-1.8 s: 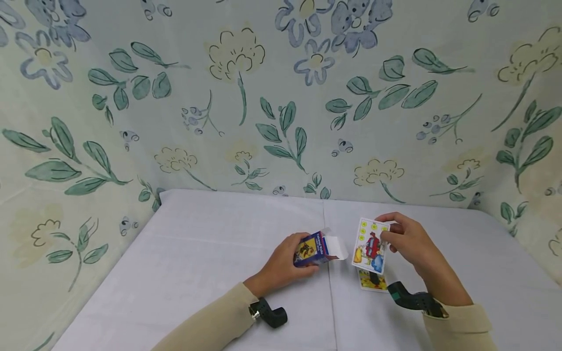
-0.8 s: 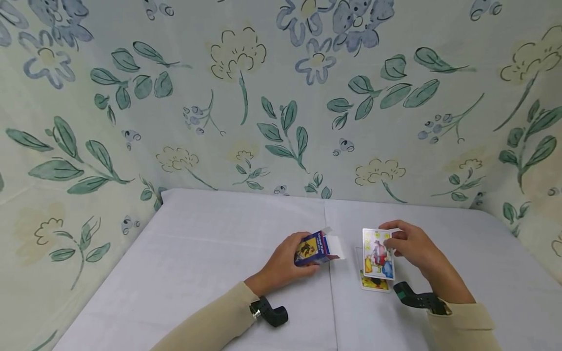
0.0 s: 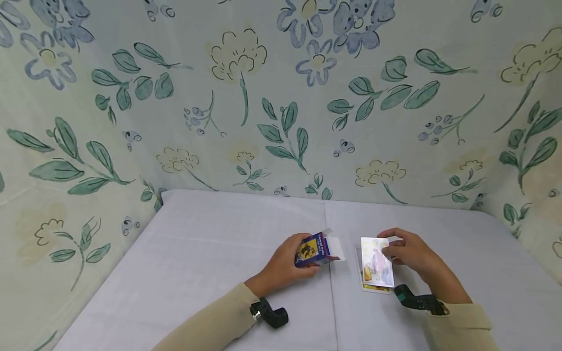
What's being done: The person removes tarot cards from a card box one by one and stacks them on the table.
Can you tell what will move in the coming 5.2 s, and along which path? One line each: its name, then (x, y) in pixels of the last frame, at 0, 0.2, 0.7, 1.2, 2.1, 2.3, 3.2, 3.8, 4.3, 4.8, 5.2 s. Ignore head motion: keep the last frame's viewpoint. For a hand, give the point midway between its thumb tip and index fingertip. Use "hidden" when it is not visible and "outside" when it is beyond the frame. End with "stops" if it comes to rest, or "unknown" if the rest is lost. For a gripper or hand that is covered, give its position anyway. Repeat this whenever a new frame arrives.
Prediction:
tarot card with red-robed figure and yellow coins: (378, 261) (374, 263) (372, 265) (372, 266) (370, 267) (371, 268) (371, 268) (369, 268) (367, 270) (366, 280) (366, 280)
right hand: (386, 246) (385, 247) (382, 250) (382, 252) (381, 254) (381, 255) (382, 255) (383, 255) (384, 253) (375, 243) (368, 238)

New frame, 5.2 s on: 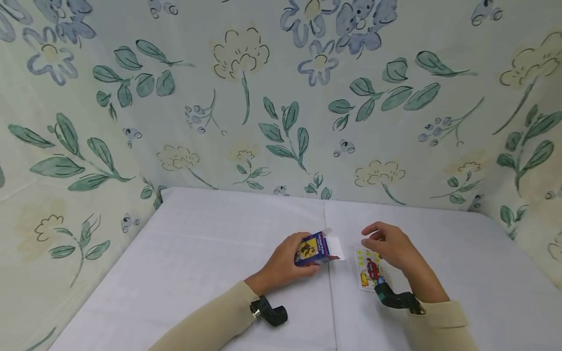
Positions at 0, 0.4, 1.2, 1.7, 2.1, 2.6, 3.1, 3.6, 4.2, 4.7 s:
right hand: (367, 238) (358, 235) (343, 237) (337, 242) (335, 246) (334, 247) (335, 247) (338, 245) (342, 243) (348, 239)

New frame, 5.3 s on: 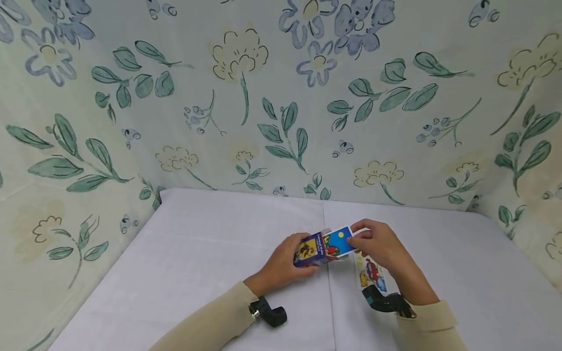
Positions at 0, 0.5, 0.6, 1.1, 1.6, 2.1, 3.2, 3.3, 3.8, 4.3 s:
tarot card with blue sky and yellow cups: (339, 243) (344, 241) (344, 241) (349, 239) (357, 236) (363, 238) (375, 248) (377, 249) (381, 254) (379, 256)
right hand: (354, 237) (363, 233) (365, 232) (372, 229) (381, 226) (386, 225) (390, 228) (390, 229) (391, 232) (389, 237)

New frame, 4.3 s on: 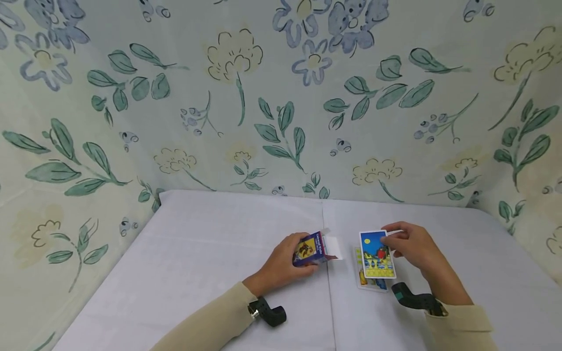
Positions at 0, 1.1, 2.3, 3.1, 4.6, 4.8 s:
tarot card with blue sky and yellow cups: (378, 254) (371, 264) (370, 267) stops
right hand: (387, 235) (382, 247) (383, 252) stops

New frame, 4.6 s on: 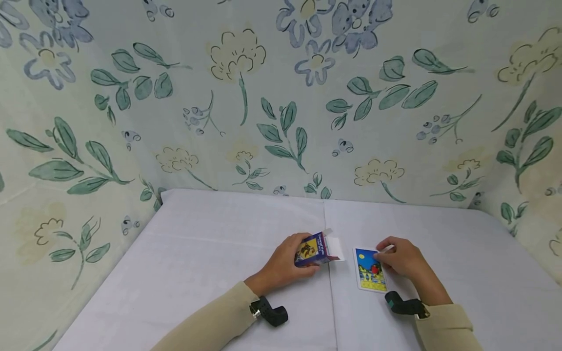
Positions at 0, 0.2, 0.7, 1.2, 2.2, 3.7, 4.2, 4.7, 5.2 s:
right hand: (384, 255) (384, 254) (378, 246) (367, 242) (342, 240) (334, 247) stops

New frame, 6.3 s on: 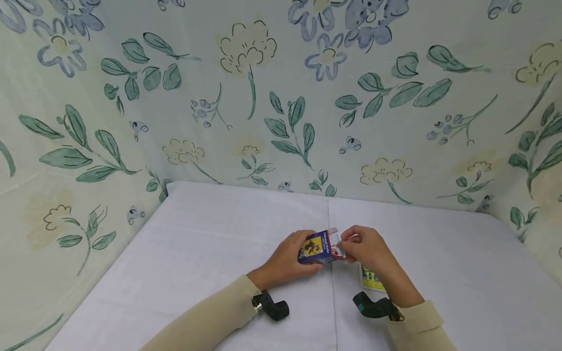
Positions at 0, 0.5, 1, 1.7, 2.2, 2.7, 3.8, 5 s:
white tarot card with red figure and foliage: (336, 245) (341, 243) (346, 241) (351, 240) (357, 239) (364, 238) (379, 252) (383, 260)
right hand: (344, 243) (353, 240) (361, 236) (371, 232) (381, 229) (387, 224) (388, 230) (394, 241)

